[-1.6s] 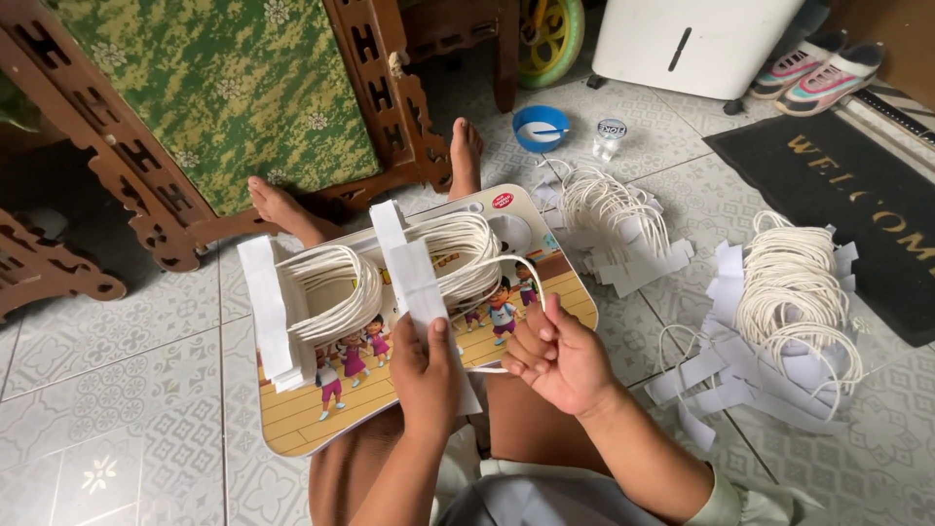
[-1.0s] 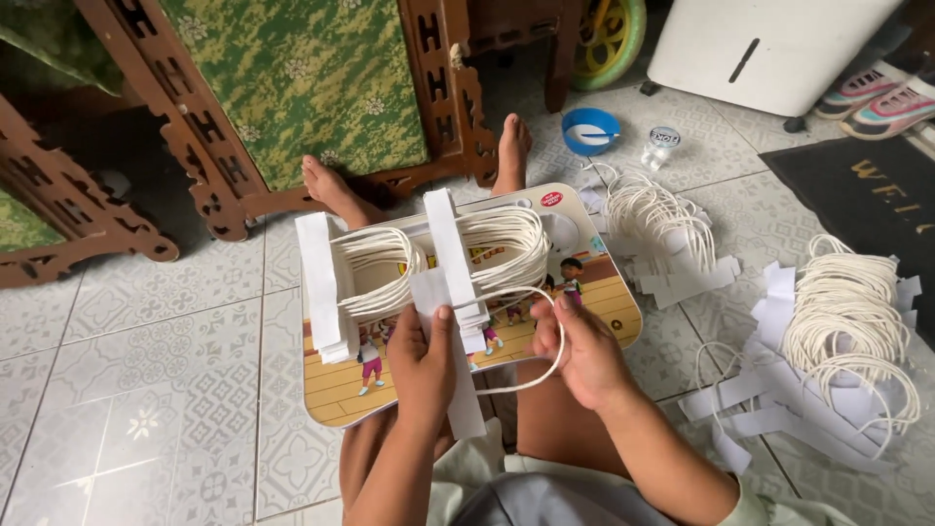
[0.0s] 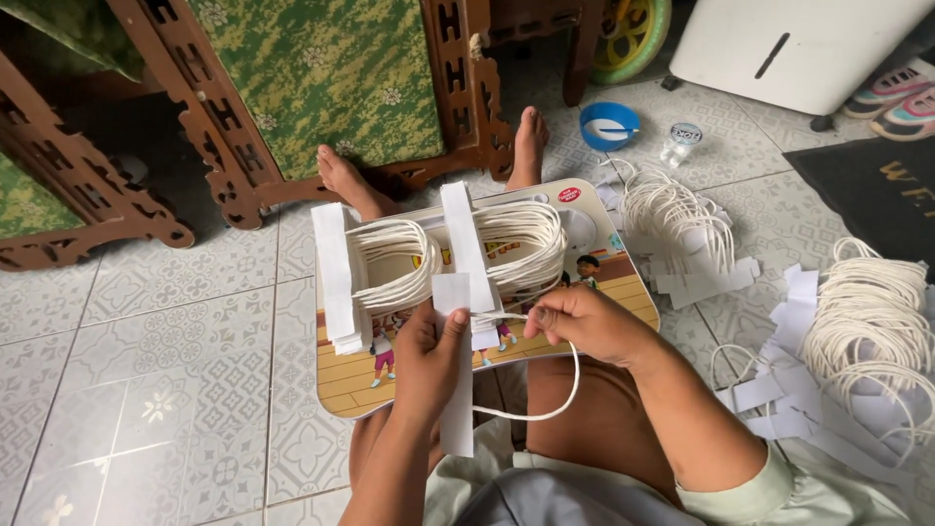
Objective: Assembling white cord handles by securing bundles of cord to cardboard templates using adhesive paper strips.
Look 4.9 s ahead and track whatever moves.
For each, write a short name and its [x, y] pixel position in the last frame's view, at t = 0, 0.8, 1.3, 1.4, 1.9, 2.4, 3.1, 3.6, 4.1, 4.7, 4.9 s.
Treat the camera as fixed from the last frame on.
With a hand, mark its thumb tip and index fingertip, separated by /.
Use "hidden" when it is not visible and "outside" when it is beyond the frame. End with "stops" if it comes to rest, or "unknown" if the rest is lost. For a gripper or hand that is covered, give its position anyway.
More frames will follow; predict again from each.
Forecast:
white cord handle with paper strip: [462, 365] [465, 361] [457, 355] [459, 358] [453, 350] [448, 347] [454, 304] [455, 304] [460, 306] [466, 311] [452, 306]
left hand: [464, 309]/[460, 330] [466, 305]/[464, 320] [450, 304]/[447, 325] [452, 301]/[448, 325] [434, 298]/[436, 312] [421, 297]/[425, 308] [442, 302]/[459, 327] [439, 299]/[459, 325] [446, 305]/[460, 331] [455, 312]/[465, 335] [441, 306]/[452, 333]
right hand: [532, 308]/[534, 338] [557, 301]/[543, 331] [569, 290]/[551, 321] [573, 284]/[556, 313] [570, 290]/[549, 313] [584, 291]/[549, 307] [584, 289]/[566, 307] [513, 379]/[488, 341] [512, 354]/[494, 351] [497, 358]/[487, 352] [508, 350]/[493, 341]

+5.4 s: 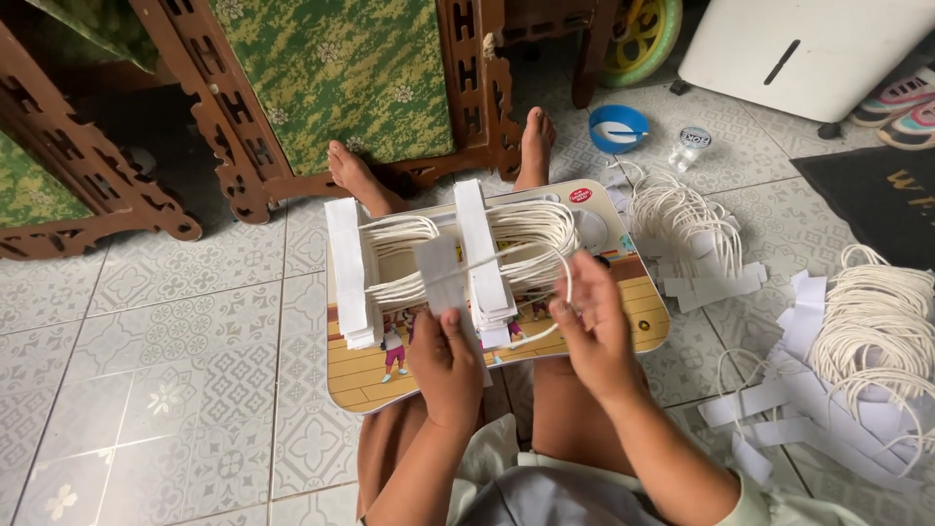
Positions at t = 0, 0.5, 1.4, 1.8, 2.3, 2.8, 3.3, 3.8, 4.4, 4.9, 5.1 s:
white cord handle with paper strip: [457, 307] [489, 305] [445, 306] [449, 303] [510, 309] [495, 240] [473, 252] [471, 254] [473, 253] [476, 244] [479, 242]
left hand: [448, 311]/[454, 335] [492, 322]/[484, 338] [434, 302]/[444, 333] [441, 301]/[452, 329] [521, 332]/[502, 347] [491, 306]/[477, 285] [471, 296]/[462, 282] [474, 304]/[462, 268] [474, 302]/[464, 266] [485, 290]/[464, 264] [484, 288]/[463, 263]
right hand: [554, 305]/[571, 258] [532, 265]/[530, 257] [549, 286]/[544, 298] [553, 278]/[543, 278] [519, 261]/[528, 265] [493, 175]/[494, 149] [470, 202]/[467, 184] [465, 206]/[458, 184] [476, 201]/[470, 171] [493, 305]/[504, 255] [491, 301]/[503, 253]

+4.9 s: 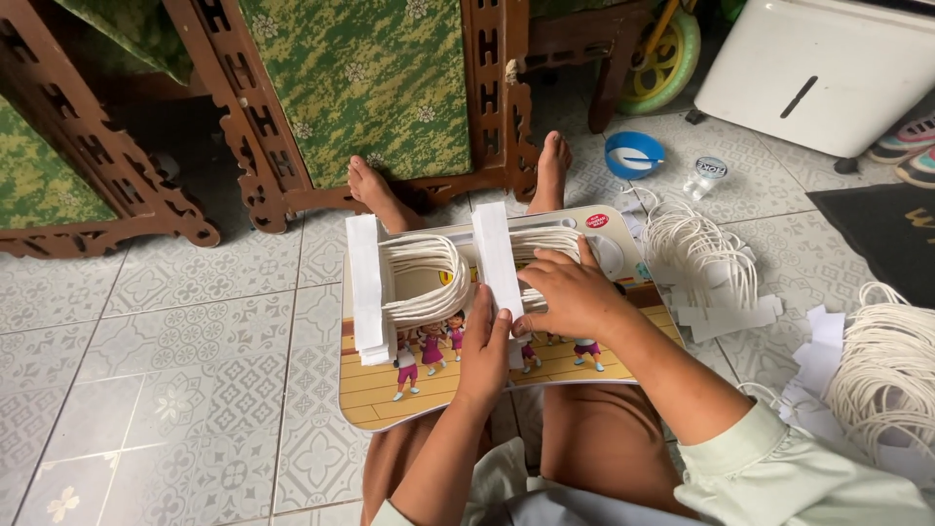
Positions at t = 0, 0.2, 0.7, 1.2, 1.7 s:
left hand: [506, 312]/[485, 285] [506, 310]/[484, 284] [477, 299]/[477, 281] [488, 300]/[480, 280] [551, 358]/[481, 278]
right hand: [513, 328]/[525, 278] [512, 324]/[524, 276] [500, 285]/[533, 289] [498, 289]/[535, 304] [498, 198]/[497, 195]

